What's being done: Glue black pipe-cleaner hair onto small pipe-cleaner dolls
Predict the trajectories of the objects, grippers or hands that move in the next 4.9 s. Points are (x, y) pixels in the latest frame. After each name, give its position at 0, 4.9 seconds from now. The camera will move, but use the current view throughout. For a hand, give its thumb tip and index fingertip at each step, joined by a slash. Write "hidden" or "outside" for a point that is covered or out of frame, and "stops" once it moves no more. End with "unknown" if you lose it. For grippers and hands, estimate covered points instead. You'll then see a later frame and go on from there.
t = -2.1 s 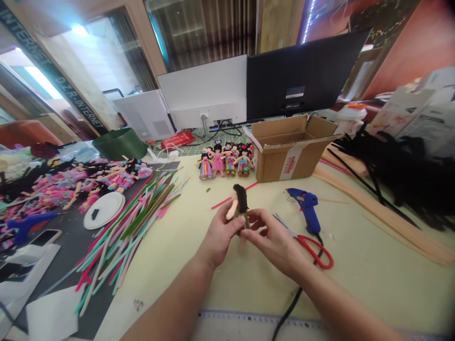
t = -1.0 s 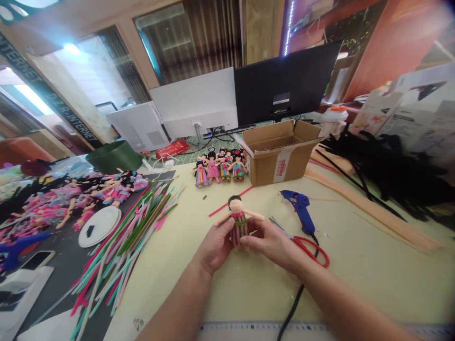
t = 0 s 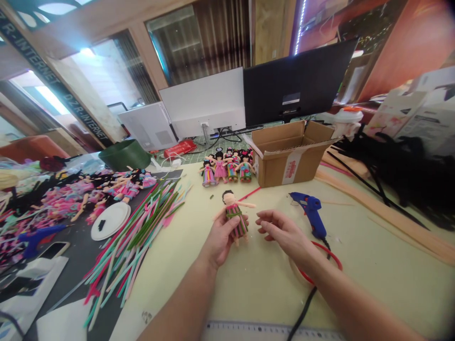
pipe-cleaner doll in green and pink striped dress: (234, 216) (236, 225)

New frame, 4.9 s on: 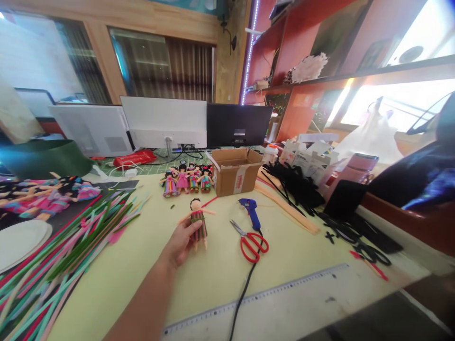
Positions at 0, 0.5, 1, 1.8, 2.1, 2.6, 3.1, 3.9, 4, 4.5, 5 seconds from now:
short peach pipe cleaner: (265, 207) (265, 203) (252, 180) (202, 221) (209, 223) (215, 227) (211, 224) (200, 213) (200, 213) (203, 214) (211, 221)
left hand: (204, 221)/(202, 217) (202, 220)/(195, 216) (197, 222)/(180, 207) (199, 219)/(204, 217) (208, 226)/(208, 229) (208, 231)/(207, 237) (206, 231)/(205, 236) (202, 216)/(201, 224) (201, 215)/(201, 223) (201, 214)/(205, 222) (210, 227)/(207, 236)

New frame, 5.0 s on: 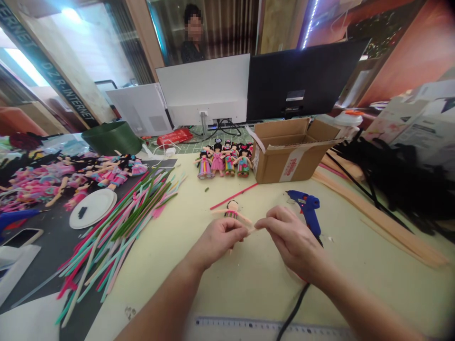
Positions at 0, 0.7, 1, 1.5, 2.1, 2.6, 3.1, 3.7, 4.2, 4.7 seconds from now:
short peach pipe cleaner: (252, 228) (253, 240) (250, 230) (244, 221) (249, 226) (247, 225) (245, 222) (249, 224) stops
left hand: (250, 230)/(244, 239) (252, 247)/(247, 249) (248, 231)/(240, 236) (243, 217)/(241, 228) (249, 226)/(244, 235) (249, 226)/(239, 234) (245, 218)/(240, 228) (250, 223)/(244, 230) (245, 220)/(241, 230) (245, 218)/(246, 230)
right hand: (271, 226)/(256, 228) (264, 235)/(255, 238) (262, 233)/(252, 234) (251, 235)/(238, 224) (261, 228)/(247, 227) (259, 230)/(247, 227) (254, 231)/(245, 229) (259, 226)/(249, 227) (254, 231)/(245, 229) (260, 225)/(251, 226)

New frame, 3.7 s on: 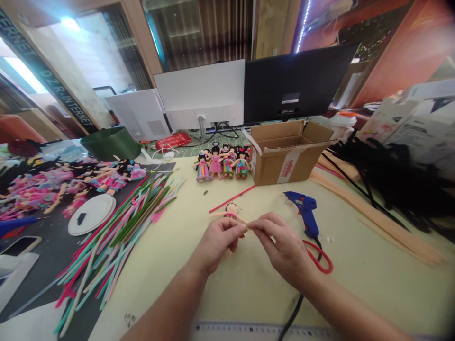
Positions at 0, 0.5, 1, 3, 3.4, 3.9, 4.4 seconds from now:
short peach pipe cleaner: (247, 226) (244, 226) (246, 227) (241, 213) (229, 202) (235, 205) (238, 206)
blue hot glue gun: (305, 207) (305, 207) (305, 207) (354, 217) (291, 222) (269, 230) (270, 229)
left hand: (247, 225)/(243, 233) (243, 222)/(240, 232) (242, 220)/(244, 232) (232, 215)/(232, 220) (221, 207)/(220, 215) (224, 209)/(224, 216) (226, 211)/(228, 219)
right hand: (257, 228)/(247, 229) (252, 233)/(243, 231) (258, 227)/(249, 228) (339, 226)/(337, 222) (272, 234)/(277, 237) (252, 233)/(259, 236) (254, 232)/(262, 237)

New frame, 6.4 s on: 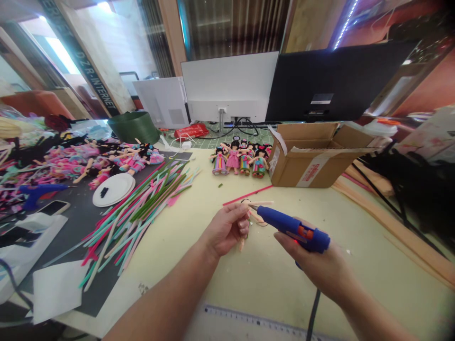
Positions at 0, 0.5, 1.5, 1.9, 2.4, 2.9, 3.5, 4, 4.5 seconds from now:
short peach pipe cleaner: (260, 203) (261, 203) (260, 205) (262, 204) (251, 200) (263, 207) (274, 221) (244, 216) (253, 228)
blue hot glue gun: (297, 231) (298, 232) (298, 232) (298, 232) (323, 209) (288, 213) (288, 218) stops
red-handled scissors: (349, 272) (349, 272) (349, 272) (349, 272) (349, 272) (349, 272) (349, 272) (333, 262) (345, 262)
left hand: (249, 206)/(247, 214) (249, 206)/(247, 214) (249, 206)/(248, 214) (249, 206)/(247, 213) (244, 203)/(241, 209) (251, 210)/(249, 217) (264, 219)/(260, 227) (252, 213)/(243, 219) (272, 225)/(254, 226)
right hand: (276, 230)/(283, 238) (275, 231)/(282, 237) (276, 233)/(282, 238) (275, 234)/(280, 236) (310, 208)/(311, 221) (280, 213)/(282, 210) (297, 219)/(282, 222) (309, 230)/(311, 233) (313, 231)/(312, 231)

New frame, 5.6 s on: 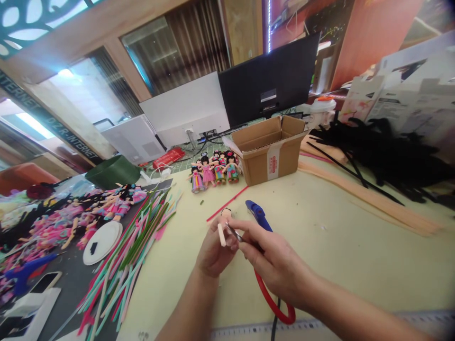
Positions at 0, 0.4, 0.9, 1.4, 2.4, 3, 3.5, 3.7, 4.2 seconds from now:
short peach pipe cleaner: (222, 235) (224, 232) (225, 233) (229, 221) (231, 213) (238, 213) (233, 212) stops
red-handled scissors: (257, 265) (260, 266) (260, 268) (253, 264) (250, 259) (249, 253) stops
left hand: (228, 224)/(224, 233) (229, 224)/(228, 231) (230, 224)/(228, 233) (228, 219)/(229, 221) stops

